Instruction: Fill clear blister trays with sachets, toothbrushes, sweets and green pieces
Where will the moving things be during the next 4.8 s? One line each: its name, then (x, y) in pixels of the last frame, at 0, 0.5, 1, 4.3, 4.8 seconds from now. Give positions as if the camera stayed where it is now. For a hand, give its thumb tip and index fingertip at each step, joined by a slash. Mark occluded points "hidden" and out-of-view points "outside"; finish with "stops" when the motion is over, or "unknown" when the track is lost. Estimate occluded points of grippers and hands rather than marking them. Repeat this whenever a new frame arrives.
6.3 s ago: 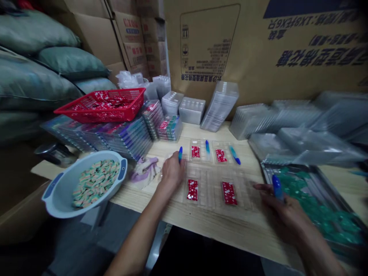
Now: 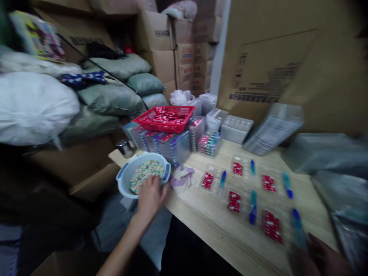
light blue basin of sweets: (144, 175) (153, 180) (155, 178) stops
left hand: (165, 185)/(161, 178) (175, 188)/(175, 182) (168, 189)/(172, 177) (258, 168)/(259, 163) (248, 166)/(249, 160)

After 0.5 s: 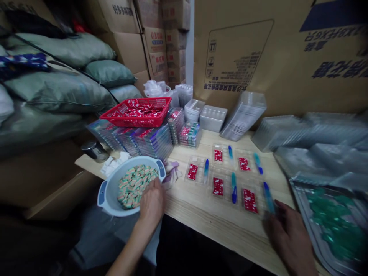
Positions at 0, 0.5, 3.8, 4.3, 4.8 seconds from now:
left hand: (159, 188)/(158, 181) (151, 190)/(155, 176) (234, 153)/(235, 148) (226, 153)/(226, 147) (229, 155)/(227, 149)
right hand: (270, 214)/(273, 202) (270, 215)/(270, 203) (242, 158)/(237, 152) (239, 158)/(234, 153) unknown

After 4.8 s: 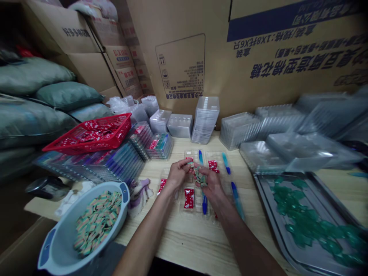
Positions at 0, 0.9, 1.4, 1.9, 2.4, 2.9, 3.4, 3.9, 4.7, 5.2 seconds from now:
handful of green and cream sweets: (201, 175) (199, 178) (202, 176) (203, 178) (203, 175) (208, 170) (211, 168) (208, 168) (208, 171) (212, 172)
green and cream sweet: (191, 165) (188, 151) stops
left hand: (194, 165)/(193, 159) (186, 152)/(189, 151) (190, 151)/(191, 154) (201, 167)/(203, 170) (186, 148)/(186, 148) (203, 161)/(202, 161) (203, 171)/(206, 165) (200, 171)/(203, 165) (202, 170)/(208, 168) (211, 174)/(214, 171)

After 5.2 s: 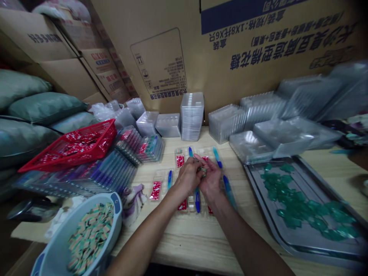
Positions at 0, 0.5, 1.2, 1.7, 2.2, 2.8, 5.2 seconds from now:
handful of green and cream sweets: (202, 170) (202, 171) (198, 171) (195, 172) (195, 173) (195, 173) hidden
green and cream sweet: hidden hidden hidden (183, 158) (187, 163) (185, 164) (197, 141)
left hand: (202, 172)/(205, 169) (202, 176)/(209, 170) (195, 167)/(195, 158) (183, 161)/(184, 155) (190, 166)/(189, 163) (188, 165)/(186, 160) (195, 144)/(198, 143)

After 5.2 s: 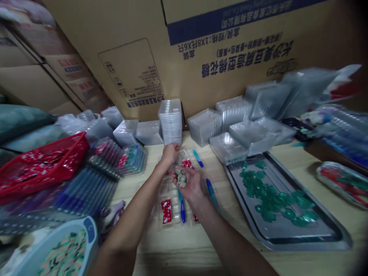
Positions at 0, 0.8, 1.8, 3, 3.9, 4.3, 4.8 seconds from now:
handful of green and cream sweets: hidden (179, 175) (178, 175) (176, 188) hidden hidden (171, 184)
green and cream sweet: (179, 148) (182, 157) stops
green and cream sweet: hidden hidden hidden (167, 181) (166, 179) (163, 181) (155, 180)
left hand: (177, 151)/(181, 149) (174, 171)/(175, 169) (173, 178)/(177, 167) (167, 176)/(165, 174) (166, 181)/(163, 176) (167, 182)/(164, 176) (158, 182)/(156, 175)

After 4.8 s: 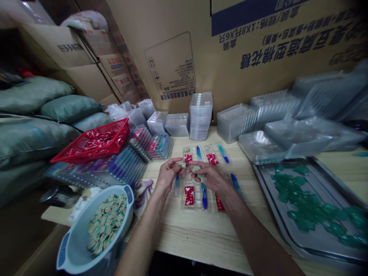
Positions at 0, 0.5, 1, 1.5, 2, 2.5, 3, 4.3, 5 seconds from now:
handful of green and cream sweets: (197, 170) (194, 178) (195, 176) (204, 173) (204, 173) (205, 164) (202, 163) stops
green and cream sweet: (182, 164) (184, 166) (187, 167) (187, 174) hidden hidden hidden hidden (187, 178)
green and cream sweet: hidden hidden hidden hidden hidden hidden hidden (195, 164) (165, 170)
left hand: (185, 166)/(183, 161) (194, 170)/(195, 174) (187, 166)/(184, 164) (184, 175)/(189, 173) (186, 175)/(190, 176) (200, 172)/(201, 167) (196, 164)/(198, 162) (196, 165)/(196, 161) (165, 171)/(166, 168)
right hand: (197, 174)/(191, 164) (186, 177)/(183, 172) (191, 174)/(186, 164) (198, 167)/(195, 161) (197, 167)/(194, 161) (214, 156)/(204, 152) (211, 155)/(200, 151) (208, 156)/(199, 154) (209, 158)/(199, 154)

